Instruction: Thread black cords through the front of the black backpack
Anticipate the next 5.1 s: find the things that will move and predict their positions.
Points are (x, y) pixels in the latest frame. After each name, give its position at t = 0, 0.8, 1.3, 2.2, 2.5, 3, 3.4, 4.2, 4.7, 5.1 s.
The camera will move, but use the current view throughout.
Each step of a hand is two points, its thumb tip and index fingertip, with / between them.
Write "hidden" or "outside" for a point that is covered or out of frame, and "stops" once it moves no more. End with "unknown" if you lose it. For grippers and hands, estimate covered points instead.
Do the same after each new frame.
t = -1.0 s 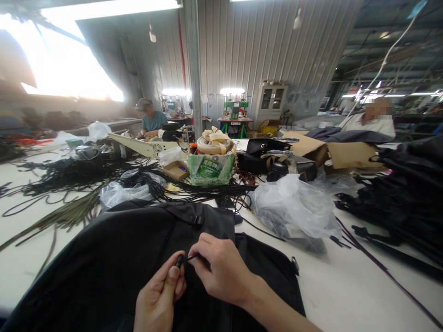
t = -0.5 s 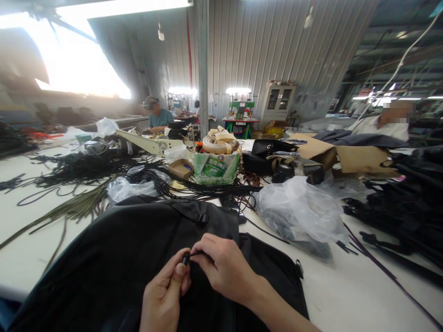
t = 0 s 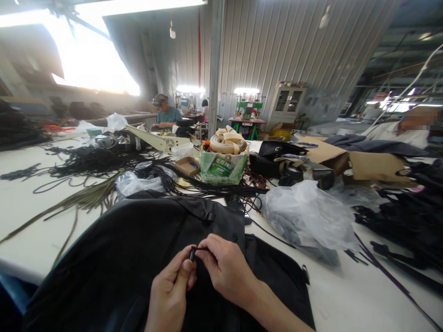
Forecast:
black cord: (201, 248) (206, 240) (205, 240) (214, 248) (208, 239) (199, 251) (207, 255) (206, 257) (198, 254) (190, 293)
right hand: (200, 252)/(199, 256) (198, 246)/(202, 261) (222, 221)/(209, 223) (216, 259)/(218, 271) (208, 251)/(203, 251) (205, 254)/(199, 255) (203, 257)/(198, 257) (203, 258)/(200, 259) (198, 253)/(203, 264) outside/(199, 330)

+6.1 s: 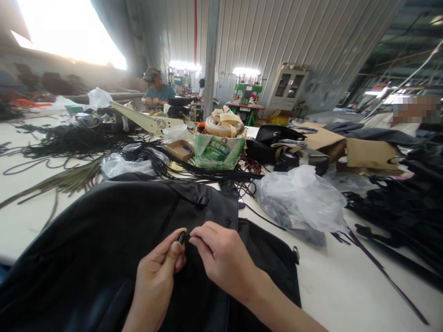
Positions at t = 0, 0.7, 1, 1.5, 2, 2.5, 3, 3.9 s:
black cord: (190, 237) (187, 240) (194, 245) (190, 238) (201, 230) (202, 230) (201, 228) (179, 250)
left hand: (181, 241)/(181, 231) (180, 241)/(182, 231) (182, 242)/(184, 232) (183, 243)/(186, 232) (186, 244)/(191, 232) (186, 244)/(192, 233) (188, 244)/(189, 229) (180, 241)/(177, 264)
right hand: (194, 240)/(190, 245) (191, 243)/(186, 247) (193, 246)/(190, 250) (191, 241)/(193, 251) (198, 247)/(194, 254) (196, 246)/(193, 254) (198, 240)/(192, 247) (188, 248)/(182, 254)

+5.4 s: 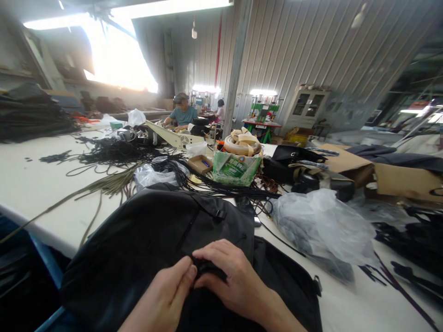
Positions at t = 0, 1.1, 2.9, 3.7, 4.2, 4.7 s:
black cord: (195, 259) (190, 247) (203, 245) (198, 243) (203, 246) (206, 238)
black plastic cord lock: (198, 262) (219, 248) (231, 250) hidden hidden (232, 245)
left hand: (198, 269)/(193, 290) (160, 241)/(151, 257) (170, 240)/(162, 260) (177, 250)/(176, 231) (181, 248)/(184, 250) (171, 233)/(184, 226)
right hand: (193, 286)/(193, 261) (219, 257)/(216, 245) (238, 225)/(231, 226) (224, 270)/(222, 246) (230, 271)/(221, 245) (228, 277)/(226, 238)

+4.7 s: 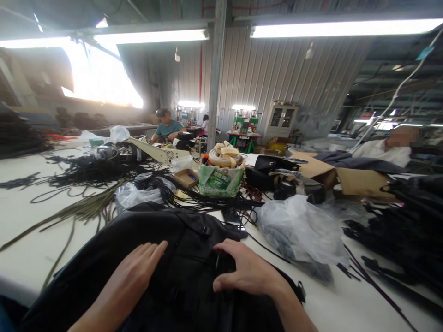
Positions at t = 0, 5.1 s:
black cord: (191, 257) (200, 257)
black plastic cord lock: (217, 261) (228, 260)

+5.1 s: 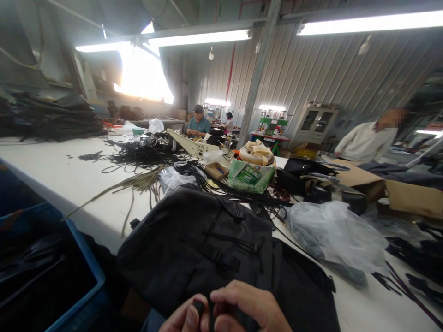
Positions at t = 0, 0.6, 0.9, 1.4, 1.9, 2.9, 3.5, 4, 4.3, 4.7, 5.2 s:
black cord: (230, 239) (213, 238) (214, 238) (216, 225) (217, 236) (222, 241) (222, 242) (215, 242) (218, 243) (221, 244) (227, 247)
small black cord end cap: hidden hidden hidden (216, 236) (221, 234) (223, 235) (224, 236) (223, 238) (223, 238) (223, 237) (227, 241)

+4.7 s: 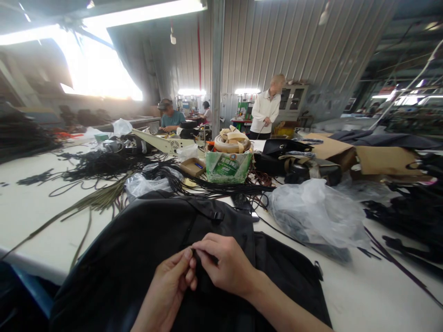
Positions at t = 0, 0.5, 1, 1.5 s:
left hand: (194, 251)/(197, 260) (200, 254)/(202, 267) (198, 252)/(200, 265) (196, 251)/(199, 262)
right hand: (201, 254)/(189, 253) (205, 257)/(199, 259) (202, 255)/(197, 259) (203, 253)/(190, 243)

